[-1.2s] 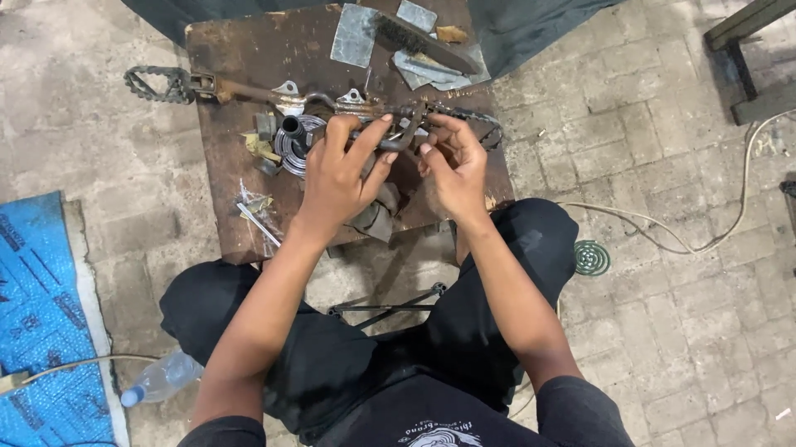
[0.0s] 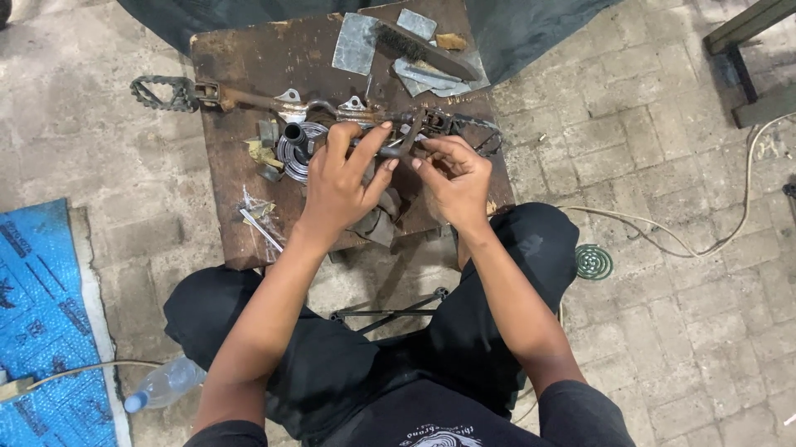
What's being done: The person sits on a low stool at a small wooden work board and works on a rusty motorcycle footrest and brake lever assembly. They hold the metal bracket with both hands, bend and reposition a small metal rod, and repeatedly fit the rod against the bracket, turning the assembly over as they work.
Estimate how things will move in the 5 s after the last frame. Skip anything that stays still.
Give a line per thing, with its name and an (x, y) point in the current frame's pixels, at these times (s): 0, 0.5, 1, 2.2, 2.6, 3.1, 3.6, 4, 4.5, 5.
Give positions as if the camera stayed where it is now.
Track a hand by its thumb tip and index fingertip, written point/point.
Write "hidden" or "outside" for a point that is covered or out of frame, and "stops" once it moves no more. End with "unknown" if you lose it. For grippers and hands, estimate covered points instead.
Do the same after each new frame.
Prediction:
rusty bent brake lever: (393, 150) (396, 151) (396, 152) (395, 164) (392, 178) (393, 180) (396, 177) stops
left hand: (394, 160)/(392, 126) (396, 159)/(392, 124) (395, 159)/(393, 125) (400, 170)/(395, 138) (396, 185)/(396, 159) (398, 184)/(395, 159) (399, 183)/(395, 157) (399, 182)/(397, 158) (397, 181)/(392, 155) (395, 177)/(394, 150)
right hand: (412, 163)/(422, 143) (408, 167)/(420, 151) (406, 170)/(415, 159) (422, 154)/(428, 145) (422, 152)/(421, 145) (421, 157)/(424, 154) (420, 168)/(419, 170) (423, 163)/(419, 164) (416, 175)/(412, 179) (417, 165)/(414, 166)

